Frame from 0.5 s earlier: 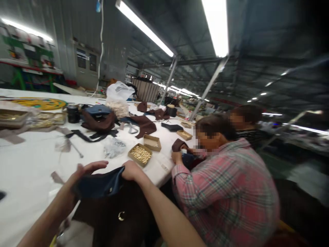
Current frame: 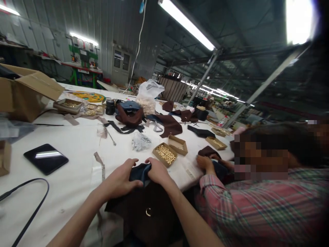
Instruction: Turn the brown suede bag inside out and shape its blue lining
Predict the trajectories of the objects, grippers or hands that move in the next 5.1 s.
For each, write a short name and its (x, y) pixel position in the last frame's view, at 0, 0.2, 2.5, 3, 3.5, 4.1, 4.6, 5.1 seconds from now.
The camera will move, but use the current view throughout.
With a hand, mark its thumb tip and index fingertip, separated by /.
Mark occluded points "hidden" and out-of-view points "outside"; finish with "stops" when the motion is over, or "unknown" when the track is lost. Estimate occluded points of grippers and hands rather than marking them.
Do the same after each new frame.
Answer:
brown suede bag with blue lining: (144, 207) (143, 208) (142, 195) (143, 197) (142, 199) (144, 203) (148, 208) (153, 206)
left hand: (139, 182)/(139, 162) (136, 183)/(132, 164) (136, 173)/(139, 169) (133, 175)/(134, 173) (132, 177)/(131, 174) (140, 185)/(138, 179) (147, 193)/(157, 179) (151, 179)/(156, 177)
right hand: (151, 171)/(146, 162) (153, 170)/(144, 157) (147, 169)/(136, 163) (148, 170)/(141, 150) (146, 171)/(142, 160) (150, 176)/(150, 174) (171, 186)/(167, 182) (168, 178)/(167, 175)

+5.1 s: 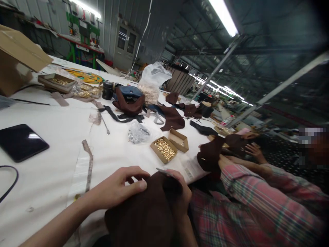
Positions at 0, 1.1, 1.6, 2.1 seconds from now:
brown suede bag with blue lining: (145, 215) (145, 187) (151, 227) outside
small gold stud: hidden hidden (163, 173) (167, 217)
left hand: (147, 184)/(152, 179) (169, 146)/(167, 146) (169, 173)/(166, 176) (170, 219)/(170, 216)
right hand: (166, 180)/(166, 176) (166, 174)/(162, 171) (188, 180)/(187, 180) (185, 238)/(181, 233)

